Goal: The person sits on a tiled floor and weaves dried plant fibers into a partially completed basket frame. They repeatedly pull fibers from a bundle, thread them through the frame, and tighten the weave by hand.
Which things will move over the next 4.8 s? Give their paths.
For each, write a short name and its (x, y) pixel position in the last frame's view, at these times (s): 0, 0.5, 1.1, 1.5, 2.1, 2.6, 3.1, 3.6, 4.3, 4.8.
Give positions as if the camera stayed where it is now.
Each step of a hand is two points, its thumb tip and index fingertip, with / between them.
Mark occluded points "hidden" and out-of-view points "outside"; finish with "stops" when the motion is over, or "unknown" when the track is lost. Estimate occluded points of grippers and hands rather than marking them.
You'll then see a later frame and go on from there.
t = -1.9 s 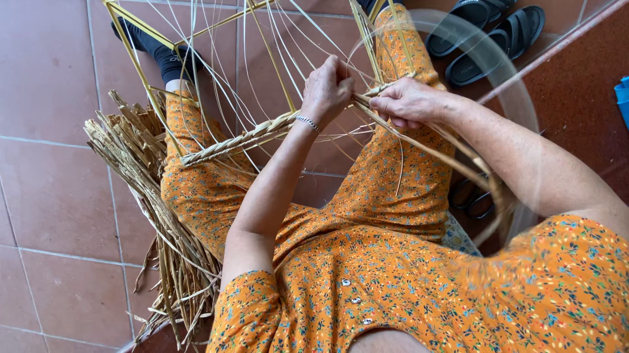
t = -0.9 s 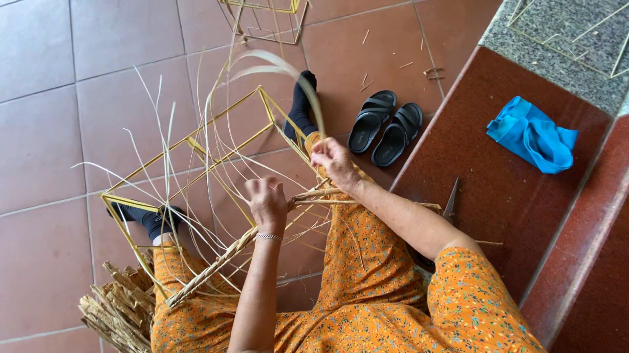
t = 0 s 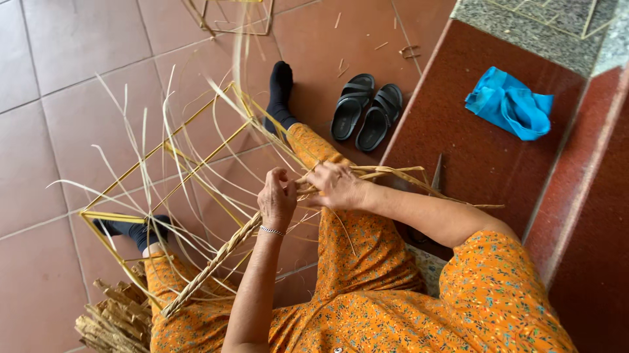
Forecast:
left hand: (292, 180)/(282, 172) (285, 187)/(281, 172) (286, 183)/(284, 166) (310, 183)/(297, 180) (290, 181)/(285, 179) (278, 173)/(255, 161) (290, 167)/(288, 166) (312, 182)/(304, 171) (304, 175)/(289, 141) (307, 178)/(309, 165)
right hand: (307, 193)/(315, 179) (322, 162)/(321, 168) (316, 171)/(319, 163) (299, 159)/(309, 151) (297, 175)/(311, 163) (317, 181)/(315, 166) (323, 168)/(311, 156) (308, 160)/(306, 157) (327, 147)/(337, 134) (332, 147)/(343, 137)

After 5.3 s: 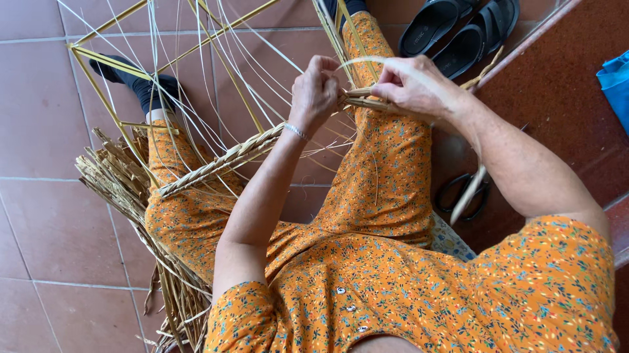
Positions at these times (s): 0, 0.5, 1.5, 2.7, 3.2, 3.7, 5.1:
yellow wire basket frame with woven edge: (231, 78) (230, 78) (232, 77) (231, 75) (228, 73) (229, 75) (263, 96)
left hand: (331, 75)/(334, 65) (347, 82)/(344, 66) (362, 89)/(353, 83) (373, 79)/(372, 73) (366, 64)/(359, 64) (348, 86)/(348, 78) (156, 175)/(177, 174)
right hand: (372, 90)/(384, 82) (388, 106)/(387, 94) (366, 80)/(386, 68) (416, 38)/(421, 38) (373, 53)/(367, 41) (402, 21)/(402, 39) (411, 71)/(411, 77)

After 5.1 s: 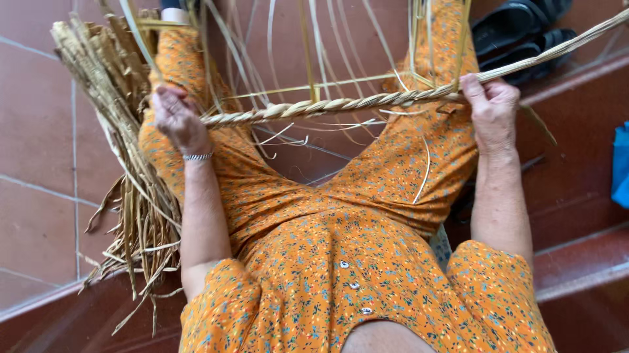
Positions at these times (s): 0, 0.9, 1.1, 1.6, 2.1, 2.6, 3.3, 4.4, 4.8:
yellow wire basket frame with woven edge: (307, 44) (370, 7) outside (386, 11) (304, 35) (279, 23) (277, 19) (291, 14) (285, 15)
long dried fiber strand: hidden hidden (122, 130) (126, 167) (408, 174) (511, 144) (483, 135) (404, 208) (354, 233)
left hand: (160, 88)/(182, 95) (80, 89)/(78, 87) (132, 89)/(126, 93) (135, 100)/(131, 92) (389, 183)/(400, 168) (424, 91)/(422, 81) (417, 88)/(416, 88) (395, 93)/(405, 93) (397, 105)/(404, 104)
right hand: (466, 76)/(461, 81) (557, 28)/(542, 31) (567, 19)/(549, 25) (551, 52)/(541, 52) (472, 130)/(457, 116) (546, 91)/(542, 89) (439, 88)/(437, 86) (443, 95)/(443, 94) (440, 89)/(440, 89)

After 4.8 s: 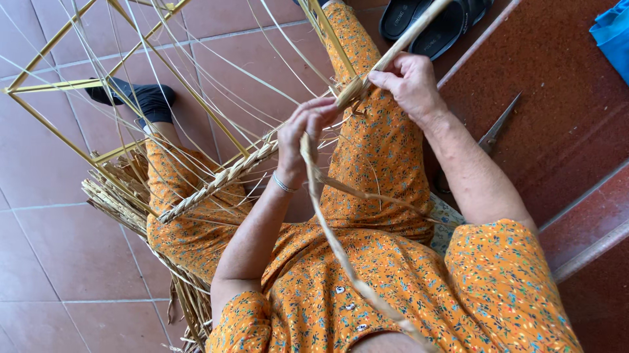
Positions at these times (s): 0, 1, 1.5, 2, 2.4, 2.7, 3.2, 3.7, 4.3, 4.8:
yellow wire basket frame with woven edge: (192, 93) (192, 89) (196, 87) (199, 84) (199, 83) (196, 83) (200, 89) (200, 92) (199, 84) (188, 59)
long dried fiber strand: (339, 253) (339, 226) (347, 221) (354, 108) (287, 70) (205, 109) (261, 172) (267, 176) (248, 190) (303, 166)
left hand: (321, 115)/(334, 109) (335, 49)/(306, 26) (326, 135)/(332, 121) (343, 81)/(327, 57) (321, 103)/(340, 88) (300, 117)/(244, 53) (313, 139)/(309, 129) (272, 184)/(258, 165) (303, 98)/(299, 82) (284, 113)/(290, 117)
right hand: (370, 75)/(372, 75) (356, 60)/(349, 72) (366, 93)/(350, 79) (353, 67)/(352, 65) (340, 70)/(339, 59) (338, 83)/(336, 82) (341, 67)/(349, 67) (337, 63)/(347, 65) (337, 84)/(329, 73) (330, 99)/(323, 94)

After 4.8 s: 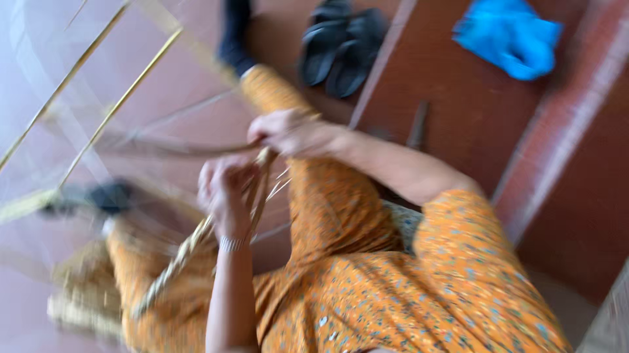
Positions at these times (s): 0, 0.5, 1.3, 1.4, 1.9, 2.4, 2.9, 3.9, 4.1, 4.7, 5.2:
yellow wire basket frame with woven edge: (128, 147) (150, 129) (133, 167) (143, 175) (156, 173) (162, 174) (160, 173) (165, 169) (161, 170) (160, 171) (172, 148)
long dried fiber strand: (258, 206) (225, 231) (240, 190) (229, 198) (153, 193) (158, 199) (138, 206) (235, 199) (235, 199) (253, 226) (264, 180)
left hand: (226, 166)/(233, 167) (215, 193)/(206, 196) (252, 195)/(248, 191) (239, 192)/(235, 188) (241, 131)/(219, 128) (246, 185)/(242, 184) (253, 185)/(240, 181) (237, 156)/(224, 153) (219, 151)/(221, 152) (228, 179)/(217, 178) (194, 191)/(187, 197)
right hand: (263, 143)/(254, 140) (216, 174)/(226, 169) (246, 146)/(238, 147) (256, 148)/(245, 146) (257, 131)/(250, 128) (248, 138)/(242, 134) (246, 133)/(251, 133) (245, 145)/(237, 141) (246, 142)/(239, 138) (236, 154)/(235, 150) (240, 116)/(239, 113)

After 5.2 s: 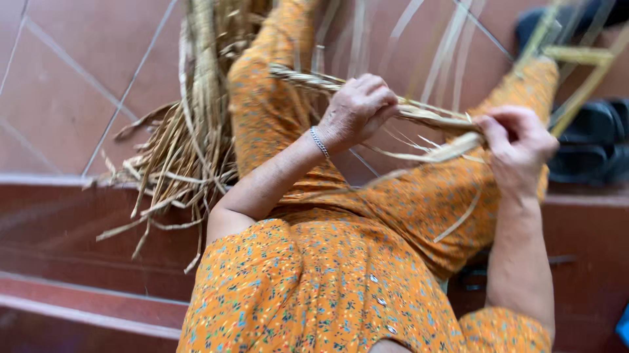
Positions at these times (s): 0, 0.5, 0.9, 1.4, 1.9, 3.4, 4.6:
yellow wire basket frame with woven edge: (432, 59) (459, 38) (466, 38) (422, 73) (413, 74) (410, 71) (407, 76)
long dried fiber strand: (413, 162) (415, 186) (412, 189) (376, 198) (380, 191) (392, 88) (325, 141)
long dried fiber strand: hidden (205, 81) (204, 68) (359, 104) (357, 109) (426, 73) (382, 173)
left hand: (392, 105)/(384, 100) outside outside (381, 108)/(380, 101) (458, 157)/(454, 146) (428, 100)/(427, 103) (381, 150)/(377, 145)
right hand: (486, 118)/(491, 116) (509, 124)/(517, 125) (502, 128)/(510, 128) (475, 152)/(483, 150) (462, 153)/(472, 152) (452, 136)/(452, 132) (442, 128)/(449, 138)

